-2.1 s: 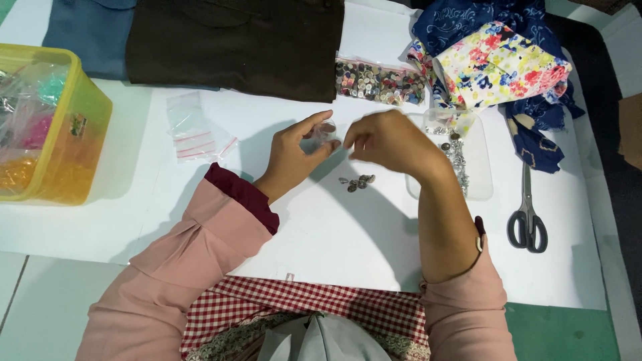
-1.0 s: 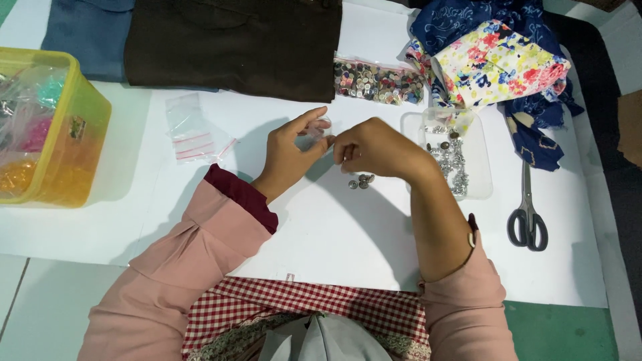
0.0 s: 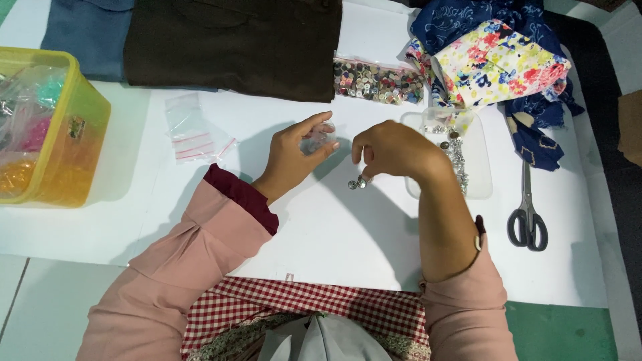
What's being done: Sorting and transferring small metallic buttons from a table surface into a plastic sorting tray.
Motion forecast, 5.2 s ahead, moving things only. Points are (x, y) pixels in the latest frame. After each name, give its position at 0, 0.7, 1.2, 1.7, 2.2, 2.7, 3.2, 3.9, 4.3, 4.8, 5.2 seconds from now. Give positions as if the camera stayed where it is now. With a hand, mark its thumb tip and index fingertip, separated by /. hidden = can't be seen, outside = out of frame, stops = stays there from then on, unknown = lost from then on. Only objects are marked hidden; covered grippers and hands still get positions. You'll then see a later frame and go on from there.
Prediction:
bunch of silver buttons: (361, 182) (359, 177) (353, 146) (325, 133) hidden hidden hidden hidden hidden hidden hidden
round silver button: (352, 185) (352, 185) (352, 185) (352, 185) (352, 185) (352, 185) (351, 181) (349, 142) (328, 132) hidden hidden
left hand: (337, 146)/(330, 115) (336, 146)/(332, 114) (337, 147)/(331, 116) (342, 147)/(331, 131) (335, 147)/(330, 114) (334, 145)/(328, 113) (335, 146)/(328, 112) (333, 150)/(328, 115) (337, 149)/(333, 113) (331, 150)/(327, 106) (334, 159)/(327, 122)
right hand: (367, 177)/(359, 165) (369, 177)/(356, 174) (354, 152)/(346, 147) (328, 132)/(324, 125) (372, 184)/(364, 172) (363, 183)/(353, 181) (360, 177)/(349, 174) (347, 142)/(348, 138) (333, 133)/(329, 127) (320, 146)/(327, 137) (340, 129)/(336, 114)

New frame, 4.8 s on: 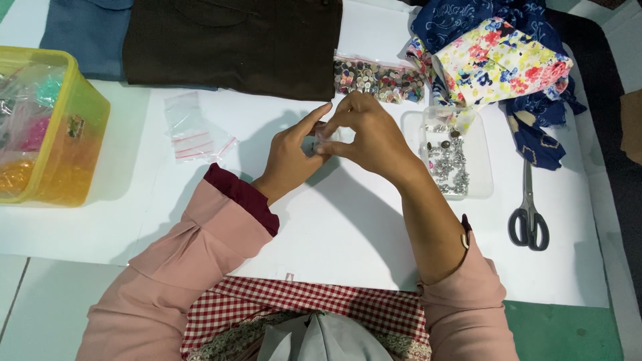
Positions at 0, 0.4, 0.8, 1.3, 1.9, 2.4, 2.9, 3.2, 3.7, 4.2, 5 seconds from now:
small clear zip bag: (315, 143) (326, 138) (328, 136) (258, 171) (42, 165) outside outside outside outside hidden hidden
left hand: (331, 149)/(327, 105) (334, 158)/(327, 120) (332, 153)/(328, 144) (274, 185)/(269, 167) (25, 172)/(52, 153) outside outside outside (281, 146)/(285, 137) (430, 161)/(437, 156) (427, 145)/(427, 149)
right hand: (320, 145)/(327, 136) (340, 128)/(336, 113) (337, 118)/(338, 87) (272, 158)/(265, 138) (38, 141)/(14, 125) (5, 77)/outside (54, 90)/(37, 103) (78, 75)/(27, 76) (320, 132)/(308, 124) (469, 144)/(461, 134) (456, 145)/(448, 133)

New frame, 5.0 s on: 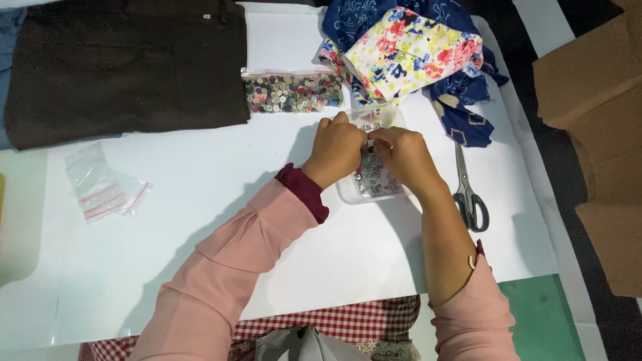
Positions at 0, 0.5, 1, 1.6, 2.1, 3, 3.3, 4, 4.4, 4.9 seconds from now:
dark bronze button: hidden hidden (343, 132) (263, 167) (269, 168) stops
dark bronze button: hidden hidden (373, 128) (273, 166) stops
dark bronze button: (377, 136) (377, 136) (377, 136) (377, 136) (377, 136) (378, 132) (379, 132) (394, 114) hidden hidden
left hand: (356, 149)/(357, 153) (359, 147)/(365, 151) (338, 137)/(345, 129) (260, 170)/(264, 156) (262, 167)/(267, 151) (357, 179)/(356, 179) (355, 172)/(356, 177) (362, 168)/(361, 173) (363, 143)/(367, 141) (359, 130)/(364, 126)
right hand: (381, 146)/(371, 135) (379, 152)/(374, 146) (378, 134)/(379, 129) (278, 164)/(276, 162) (293, 157)/(283, 144) (380, 138)/(382, 131) (384, 137)/(384, 133) (400, 117)/(396, 116) (379, 141)/(374, 137) (401, 116)/(399, 116)

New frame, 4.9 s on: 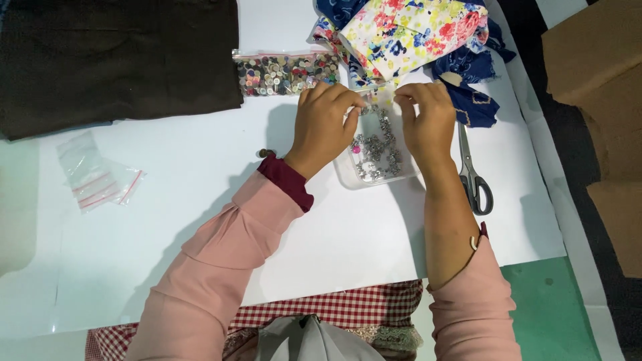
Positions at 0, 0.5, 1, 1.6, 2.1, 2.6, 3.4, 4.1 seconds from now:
dark bronze button: hidden (292, 134) (263, 164) stops
left hand: (355, 111)/(361, 106) (289, 137)/(290, 134) (256, 167)/(259, 163) (321, 157)/(325, 151) (364, 160)/(363, 148) (356, 151)/(361, 147) (370, 132)/(367, 144) (361, 121)/(365, 126)
right hand: (400, 95)/(397, 95) (378, 102)/(371, 96) (280, 160)/(273, 159) (390, 115)/(375, 109) (394, 132)/(379, 127) (399, 150)/(388, 137) (390, 140)/(389, 136) (387, 138)/(386, 136)

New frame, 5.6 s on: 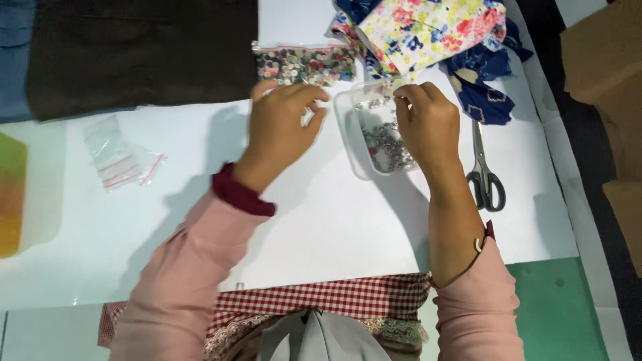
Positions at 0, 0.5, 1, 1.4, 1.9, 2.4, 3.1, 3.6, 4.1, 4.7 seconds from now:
small clear zip bag: (145, 164) (145, 164) (111, 176) (110, 168) (163, 164) (257, 111) (261, 130) (266, 139) (258, 135) (257, 134)
left hand: (320, 112)/(326, 102) (119, 169)/(115, 152) (104, 182)/(103, 167) (95, 179)/(92, 168) (154, 175)/(141, 141) (255, 120)/(254, 107) (259, 133)/(246, 136) (282, 148)/(254, 114) (268, 139)/(250, 117) (270, 138)/(250, 118)
right hand: (402, 99)/(399, 96) (247, 159)/(248, 162) (146, 178)/(133, 164) (162, 183)/(158, 174) (187, 153)/(164, 139) (271, 118)/(255, 92) (260, 131)/(256, 126) (274, 137)/(262, 129) (291, 133)/(286, 127) (291, 147)/(289, 134)

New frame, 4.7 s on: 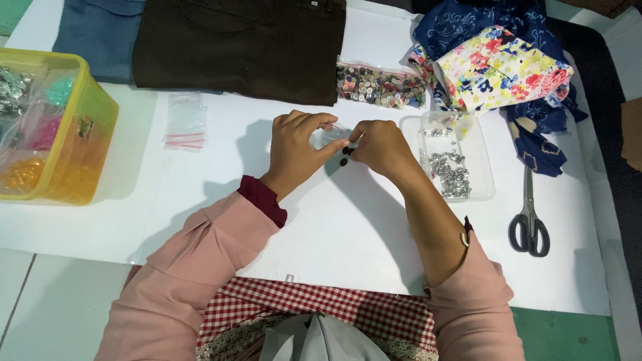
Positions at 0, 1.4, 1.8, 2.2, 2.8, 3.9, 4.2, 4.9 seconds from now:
small clear zip bag: (329, 137) (325, 137) (325, 135) (330, 135) (321, 134) (214, 161) (121, 170) (7, 127)
left hand: (347, 142)/(334, 121) (347, 142)/(335, 121) (345, 140)/(334, 119) (345, 142)/(332, 105) (343, 140)/(331, 99) (226, 156)/(208, 140) (114, 177)/(103, 172) outside
right hand: (355, 156)/(355, 143) (348, 148)/(343, 140) (346, 164)/(345, 158) (355, 133)/(356, 123) (329, 127)/(339, 120) (232, 168)/(220, 130) (110, 176)/(94, 161) (55, 116)/(48, 130)

